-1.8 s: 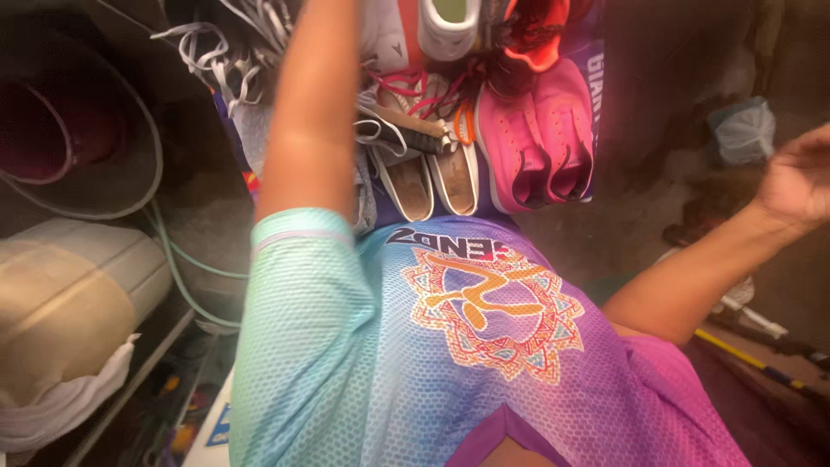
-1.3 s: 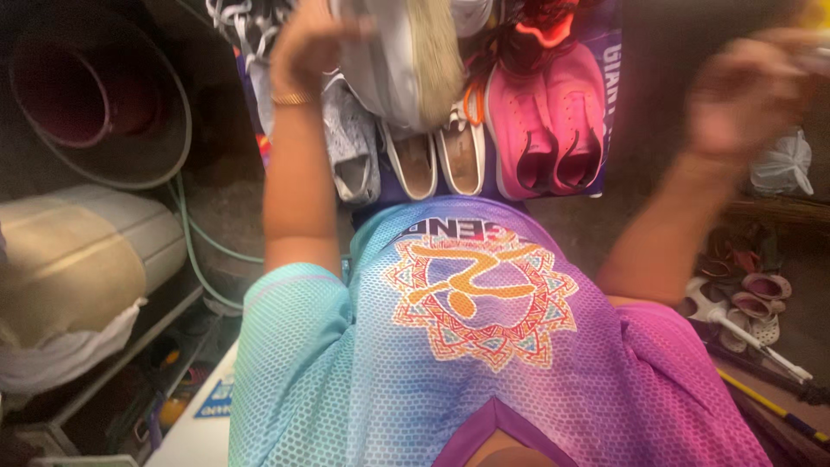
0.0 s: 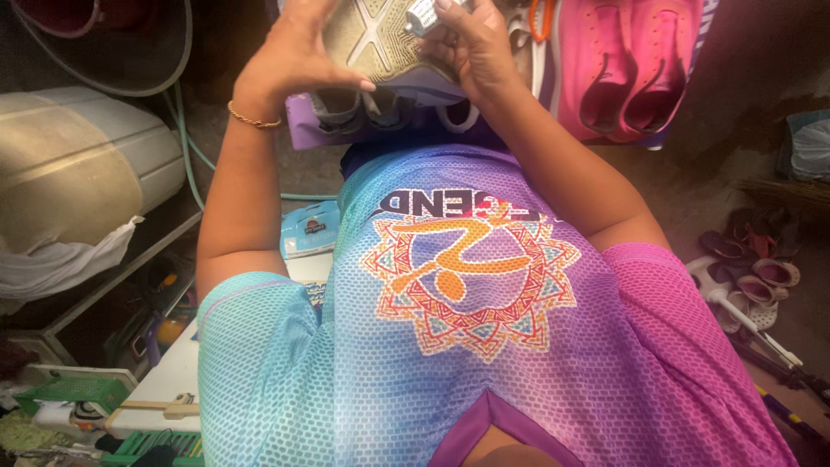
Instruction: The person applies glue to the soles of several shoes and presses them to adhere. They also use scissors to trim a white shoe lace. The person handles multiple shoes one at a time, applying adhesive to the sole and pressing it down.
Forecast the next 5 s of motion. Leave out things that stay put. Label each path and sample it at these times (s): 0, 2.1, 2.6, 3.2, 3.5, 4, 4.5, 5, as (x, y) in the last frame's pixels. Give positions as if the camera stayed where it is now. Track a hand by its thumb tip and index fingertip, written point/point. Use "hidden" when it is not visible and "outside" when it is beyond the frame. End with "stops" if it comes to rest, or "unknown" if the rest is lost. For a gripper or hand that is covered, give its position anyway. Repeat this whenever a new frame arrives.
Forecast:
white sneaker with tan sole: (383, 45) (402, 45) (395, 45) (394, 48) (391, 49) (385, 46) (378, 47) (376, 47)
white and yellow glue tube: (428, 13) (394, 8) (401, 5) (374, 14) (384, 14) (407, 12) stops
left hand: (367, 88)/outside (382, 66)/outside (371, 92)/(353, 14) (375, 97)/(338, 1) (374, 97)/(334, 1) (373, 97)/outside (367, 98)/outside (367, 99)/outside
right hand: (444, 5)/outside outside outside (369, 7)/outside (371, 17)/outside (378, 33)/(406, 2) (384, 28)/outside (383, 31)/(416, 1)

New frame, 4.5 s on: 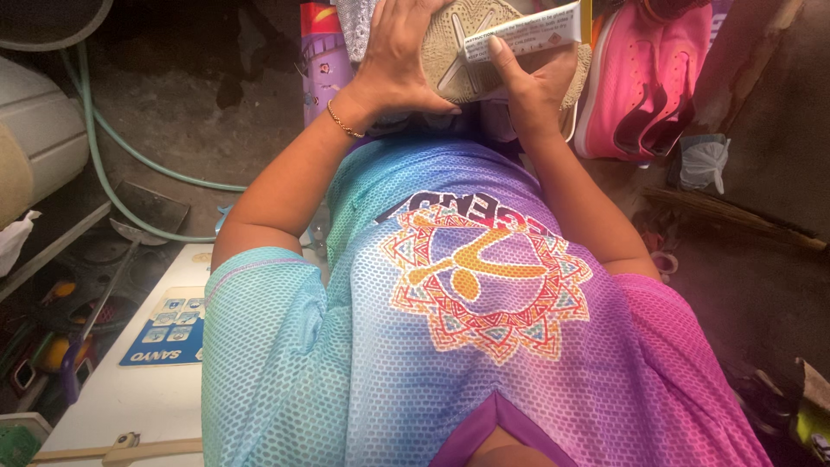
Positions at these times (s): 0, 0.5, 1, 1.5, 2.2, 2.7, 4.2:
white and yellow glue tube: (525, 32) (525, 32) (512, 54) (538, 37) (510, 27) (493, 24) (490, 17)
left hand: (451, 106)/outside (450, 107)/outside (454, 106)/(442, 1) (453, 107)/(441, 3) (418, 16)/(420, 2) (411, 16)/(418, 12) (426, 16)/outside
right hand: (495, 41)/(532, 18) (494, 44)/(529, 22) (482, 64)/(507, 44) (507, 45)/(537, 27) (493, 27)/(521, 9) (476, 20)/outside (499, 3)/outside

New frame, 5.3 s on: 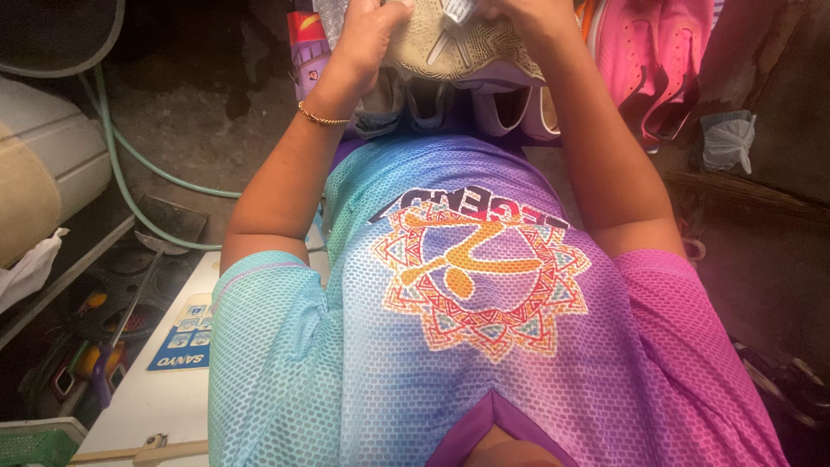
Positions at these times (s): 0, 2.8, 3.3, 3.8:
white sneaker with tan sole: (460, 45) (468, 40) (474, 40) (485, 36)
left hand: (408, 9)/outside (462, 50)/(392, 19) (453, 48)/(398, 11) (452, 38)/(431, 23)

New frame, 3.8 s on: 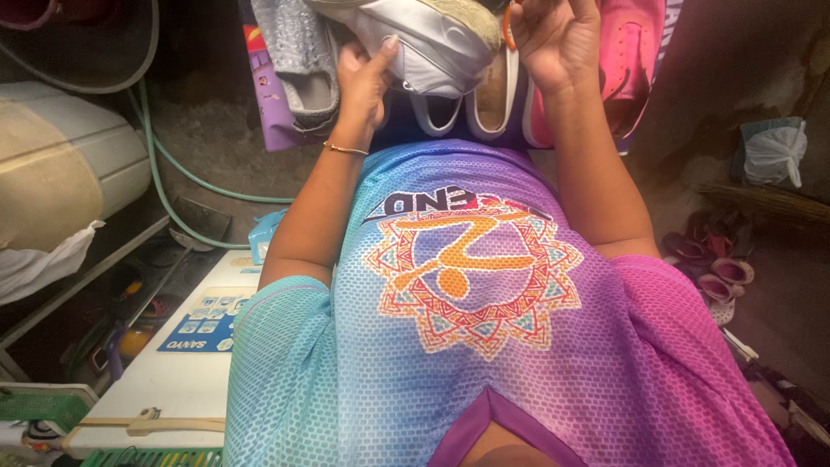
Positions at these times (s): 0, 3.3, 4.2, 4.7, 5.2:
white sneaker with tan sole: (428, 39) hidden hidden outside outside

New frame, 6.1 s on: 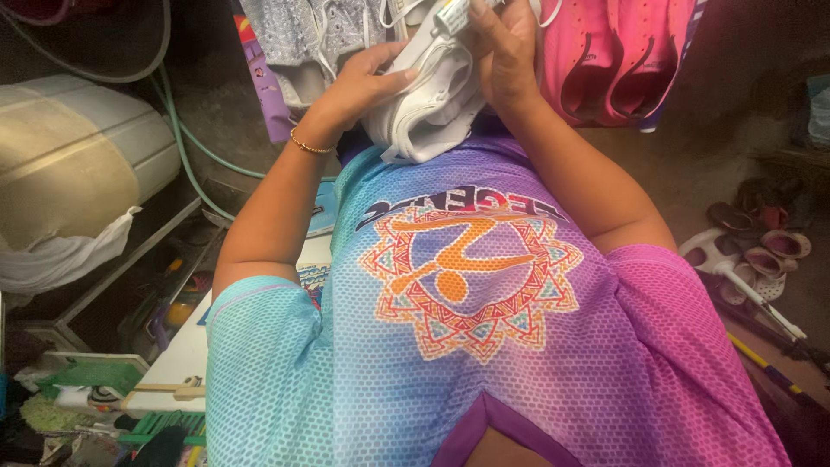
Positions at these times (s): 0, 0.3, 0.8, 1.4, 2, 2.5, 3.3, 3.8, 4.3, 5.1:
white sneaker with tan sole: (434, 91) (441, 92) (445, 84) (446, 80) (445, 80) (442, 77) (440, 84) (441, 82) (441, 78) (445, 70)
white and yellow glue tube: (460, 13) (460, 10) (486, 26) (469, 51) (466, 52) (468, 45) (466, 60) (466, 55) (471, 49) (488, 34)
left hand: (414, 81)/(415, 46) (428, 93)/(412, 52) (424, 82)/(407, 45) (427, 78)/(392, 41) (425, 77)/(395, 42) (418, 85)/(413, 58) (423, 91)/(405, 52) stops
right hand: (478, 6)/outside (478, 2)/outside (471, 34)/(487, 11) (443, 62)/(470, 47) (440, 63)/(468, 50) (443, 61)/(469, 41) (438, 69)/(469, 51) (438, 64)/(468, 49) (442, 56)/(471, 43) (459, 36)/(491, 24)

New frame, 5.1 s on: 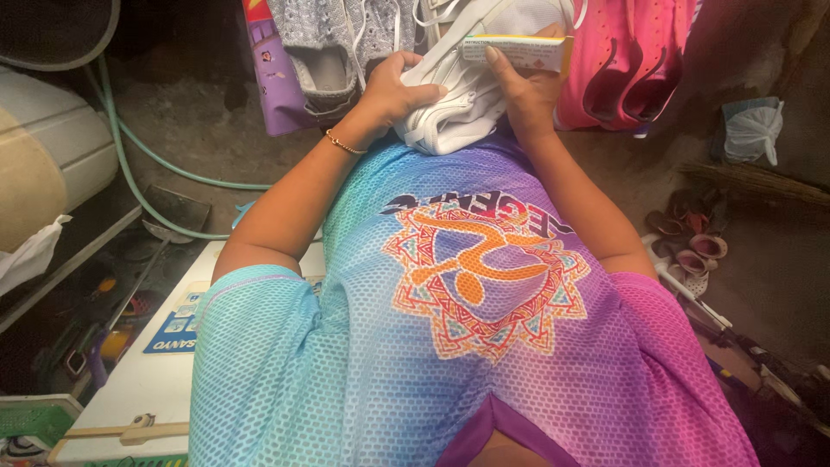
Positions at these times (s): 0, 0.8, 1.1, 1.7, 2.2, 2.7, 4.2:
white sneaker with tan sole: (467, 80) (464, 76) (464, 76) (464, 74) (468, 77) (475, 81) (484, 79)
white and yellow glue tube: (516, 52) (517, 45) (518, 43) (503, 45) (519, 44) (557, 34) (558, 35)
right hand: (489, 50)/(520, 44) (488, 43)/(517, 34) (492, 40)/(513, 31) (473, 44)/(503, 36) (490, 42)/(523, 29) (537, 36)/(542, 27) (530, 32)/(551, 22)

